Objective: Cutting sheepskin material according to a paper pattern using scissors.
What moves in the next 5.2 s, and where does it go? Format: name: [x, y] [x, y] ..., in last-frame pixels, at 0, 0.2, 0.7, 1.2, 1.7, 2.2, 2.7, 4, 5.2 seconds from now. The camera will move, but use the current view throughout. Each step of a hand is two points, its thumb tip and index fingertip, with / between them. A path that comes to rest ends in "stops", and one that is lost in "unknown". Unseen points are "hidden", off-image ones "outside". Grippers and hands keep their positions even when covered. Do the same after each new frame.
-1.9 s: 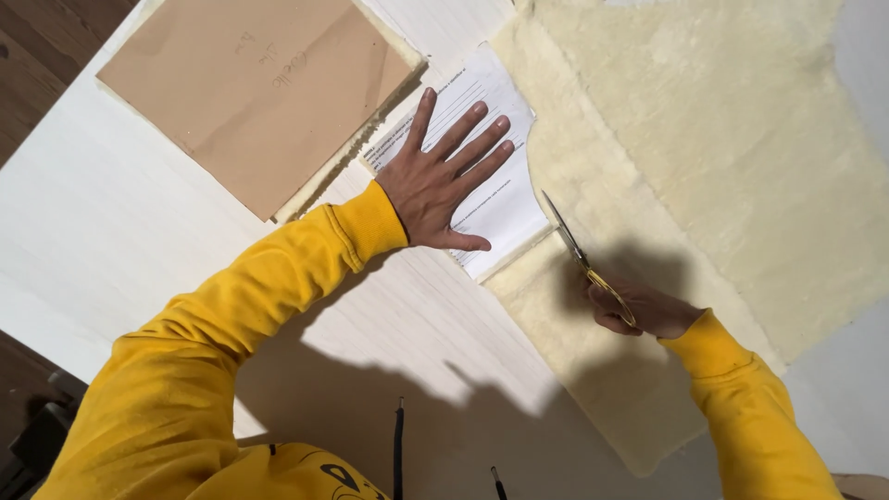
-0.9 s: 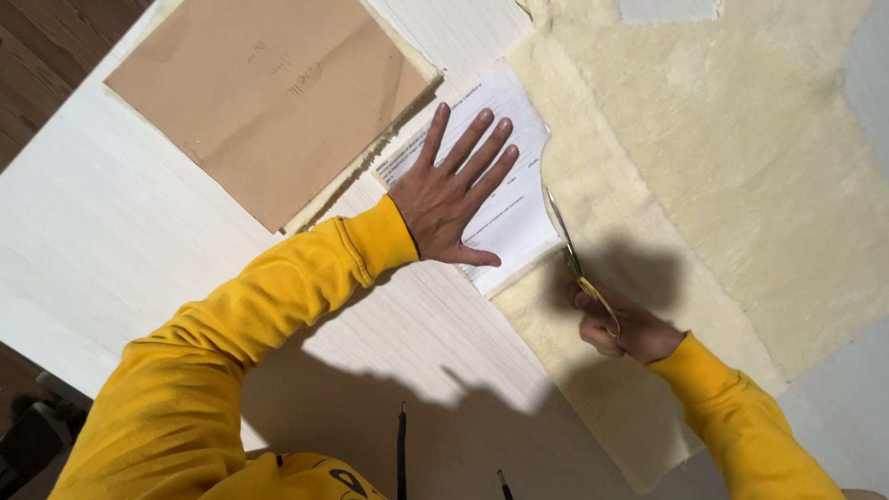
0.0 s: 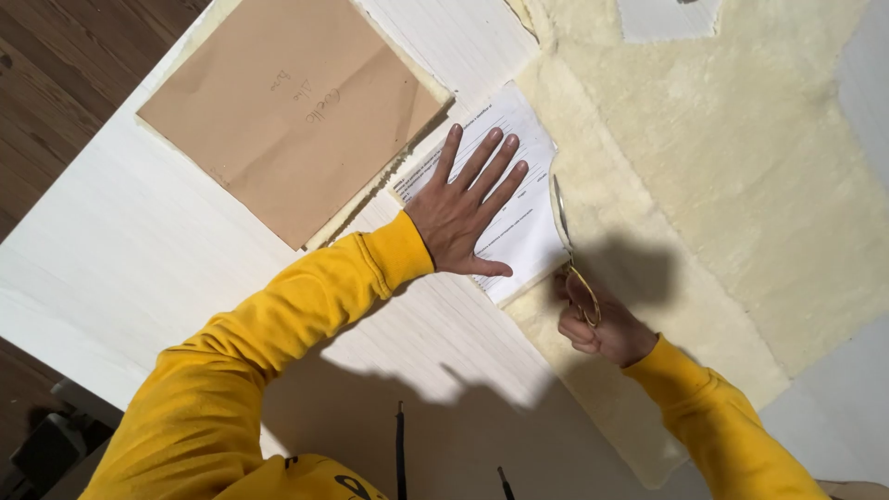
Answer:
gold-handled scissors: [571, 258] [567, 252] [561, 240] [552, 228] [548, 207] [547, 191] [555, 198] [589, 186] [571, 157]
white printed paper pattern: [493, 199] [491, 198] [494, 198] [490, 191] [485, 189] [481, 184] [485, 187] [500, 199] [502, 206]
right hand: [574, 285]/[567, 305] [575, 270]/[567, 298] [551, 289]/[539, 280] [547, 240]/[531, 275] [546, 211]/[522, 249] [544, 194]/[524, 234] [559, 214]/[539, 241] [599, 222]/[596, 232] [576, 174]/[587, 198]

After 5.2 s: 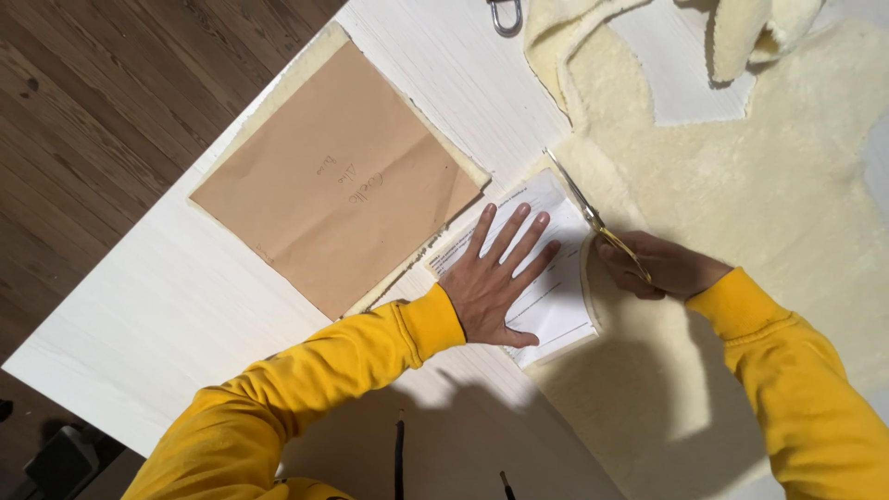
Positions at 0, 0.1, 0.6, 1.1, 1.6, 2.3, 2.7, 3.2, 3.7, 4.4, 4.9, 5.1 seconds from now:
gold-handled scissors: [597, 225] [596, 222] [588, 212] [581, 199] [671, 311] outside outside outside stops
white printed paper pattern: [529, 274] [528, 271] [528, 274] [522, 275] [479, 320] [407, 405] [410, 388] [399, 381] [429, 399] outside outside outside
small curved-edge sheepskin piece: hidden hidden hidden hidden [528, 320] [452, 433] [450, 432] [447, 425] [447, 425] [404, 385] [324, 448] [326, 434]
left hand: [537, 345]/[552, 241] [536, 344]/[553, 242] [535, 346]/[552, 243] [533, 347]/[548, 243] [488, 383]/[502, 286] [423, 460]/[447, 375] [405, 419]/[413, 348] [284, 333]/[269, 293] [229, 379]/[242, 346] [344, 375]/[371, 380] [259, 456]/[278, 419] [250, 400]/[251, 372]
right hand: [602, 243]/[612, 266] [601, 249]/[617, 267] [595, 240]/[602, 257] [576, 230]/[603, 249] [656, 336]/[641, 353] outside outside [438, 458]/[471, 446] [460, 450]/[477, 453] outside [283, 487]/[308, 487] [283, 473]/[324, 477]

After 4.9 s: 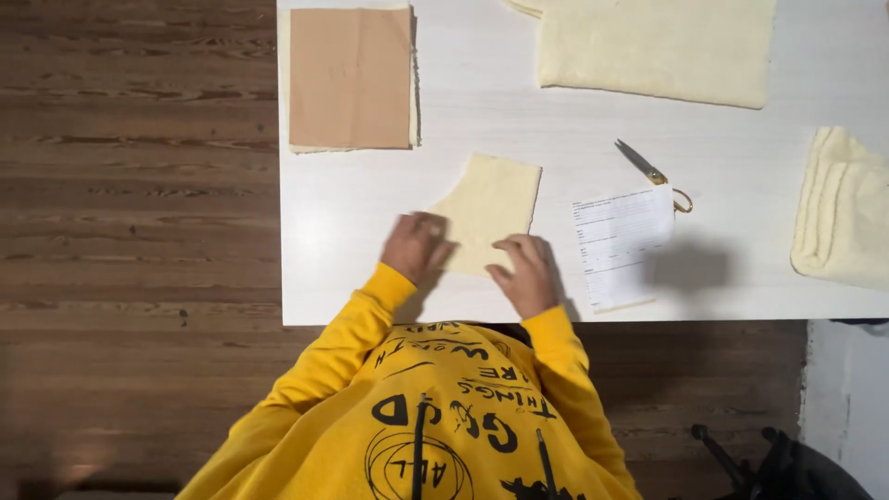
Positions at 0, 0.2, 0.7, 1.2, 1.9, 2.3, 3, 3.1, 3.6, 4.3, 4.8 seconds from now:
small curved-edge sheepskin piece: [486, 215] [483, 216] [447, 217] [488, 226] [457, 232] [491, 230] [469, 220] [469, 224] [475, 230] [465, 321] outside
left hand: [456, 249]/[448, 223] [428, 241]/[415, 228] [512, 279]/[508, 261] [414, 251]/[417, 228] [365, 256]/[347, 253] [461, 255]/[452, 245] [413, 249]/[411, 245] [422, 248]/[417, 239] [465, 260]/[446, 223] [436, 326]/[474, 280] outside/[524, 488]
right hand: [489, 264]/[499, 244] [482, 258]/[503, 234] [522, 244]/[507, 229] [570, 252]/[583, 240] [557, 261]/[564, 261] [550, 261]/[560, 260] [446, 269]/[447, 257] [460, 263]/[459, 251] [487, 252]/[505, 233] [471, 340]/[506, 318] outside

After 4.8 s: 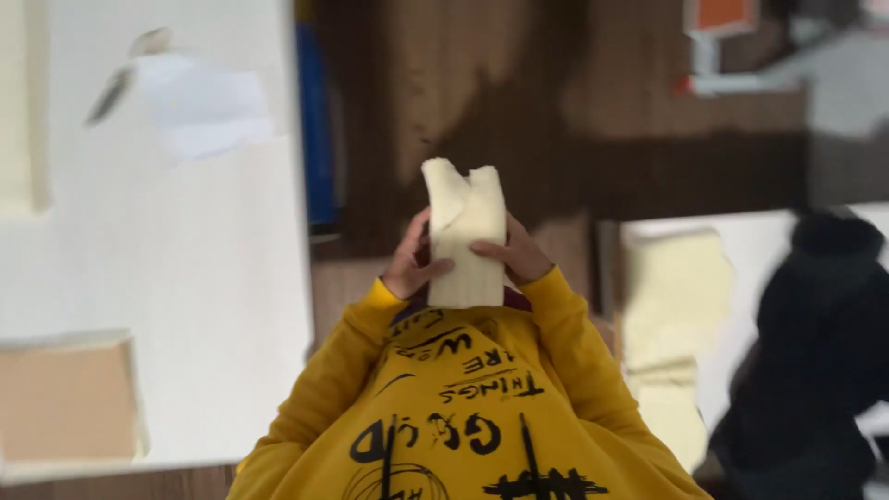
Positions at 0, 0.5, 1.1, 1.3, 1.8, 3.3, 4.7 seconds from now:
white printed paper pattern: [201, 107] [201, 107] [201, 107] [201, 107] [201, 107] [201, 107] [163, 9]
small curved-edge sheepskin piece: [465, 236] [585, 265] [387, 218] [269, 252] [191, 326] stops
rectangular brown paper pattern: [67, 400] [67, 400] [67, 400] [67, 400] [67, 400] [55, 206] [38, 209]
square sheepskin piece: [138, 403] [138, 403] [138, 403] [138, 403] [138, 403] outside [48, 362]
left hand: [452, 265]/[440, 206] [570, 282]/[568, 229] [390, 250]/[352, 209] [282, 277]/[228, 258] [153, 367]/[136, 377] [62, 340]/[57, 346] [121, 318]/[140, 312]
right hand: [474, 244]/[473, 204] [590, 277]/[608, 239] [413, 203]/[399, 171] [321, 214]/[303, 193] [149, 285]/[146, 274] [139, 150]/[138, 125] [191, 53]/[196, 10]

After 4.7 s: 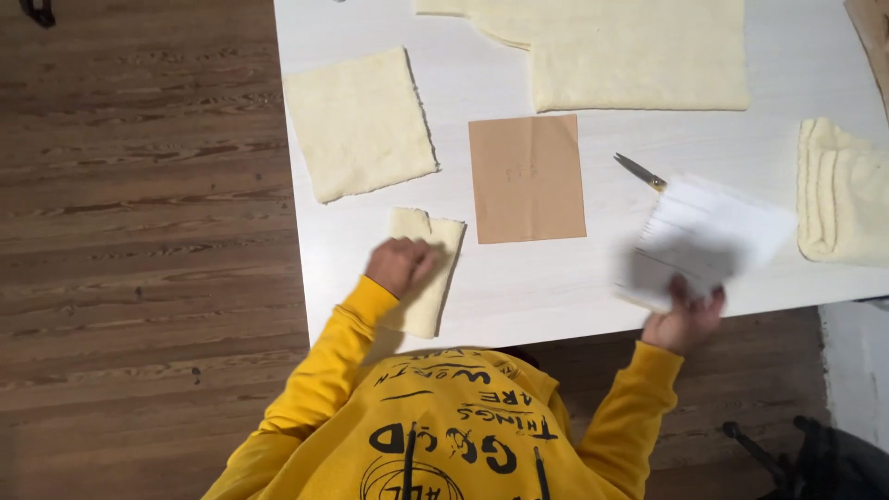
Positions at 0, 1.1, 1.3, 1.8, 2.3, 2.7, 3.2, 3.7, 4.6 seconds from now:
white printed paper pattern: [704, 243] [622, 154] [802, 134] outside outside outside outside outside [879, 13]
rectangular brown paper pattern: [528, 179] [599, 126] [761, 97] outside outside outside outside outside outside
brown paper bodice pattern: hidden outside outside outside outside outside [796, 2] [827, 2] [785, 68]
left hand: [438, 254]/[438, 251] [506, 288]/[489, 286] [582, 249]/[572, 240] [860, 34]/[851, 32] outside [767, 9]/[756, 3] outside outside [785, 54]/[779, 47]
right hand: [678, 281]/[710, 273] [621, 186]/[649, 160] [790, 176]/[846, 151] outside outside outside outside outside [882, 39]/[881, 23]

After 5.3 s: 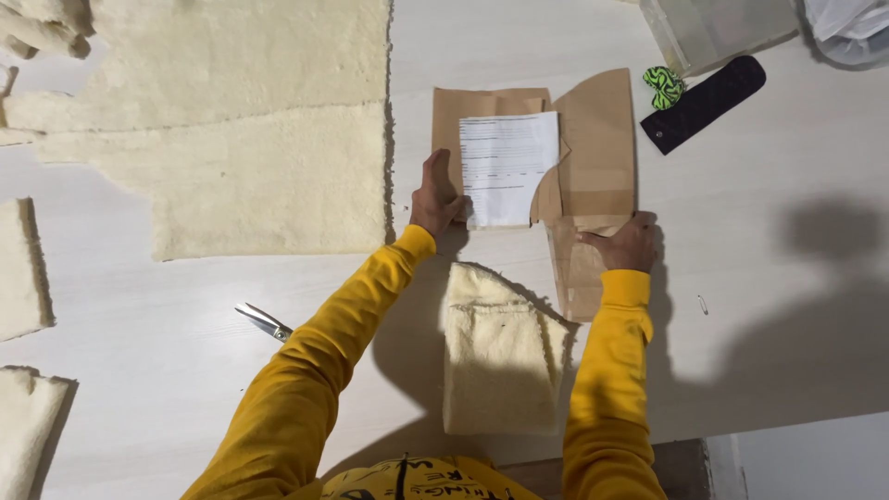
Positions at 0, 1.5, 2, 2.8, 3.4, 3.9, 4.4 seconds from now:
white printed paper pattern: [507, 167] [507, 167] [521, 125] [545, 137] [565, 133] stops
rectangular brown paper pattern: [451, 139] [451, 139] [420, 120] [435, 125] [459, 134] [459, 161] [459, 161]
brown paper bodice pattern: [546, 194] [493, 100] [512, 86] [531, 95] [559, 94] stops
long taped brown paper pattern: [594, 187] [541, 207] [471, 152] [498, 151] [512, 145] stops
left hand: [468, 199]/[440, 150] [512, 169]/[462, 96] [443, 173]/[421, 128] [459, 193]/[437, 141] [460, 203]/[453, 167] [275, 266]/[270, 254] [157, 230]/[142, 224]
right hand: [577, 236]/[637, 218] [576, 212]/[604, 163] [504, 154]/[537, 116] [526, 186]/[555, 148] [543, 211]/[562, 173] [528, 223]/[541, 191] [383, 236]/[407, 204]

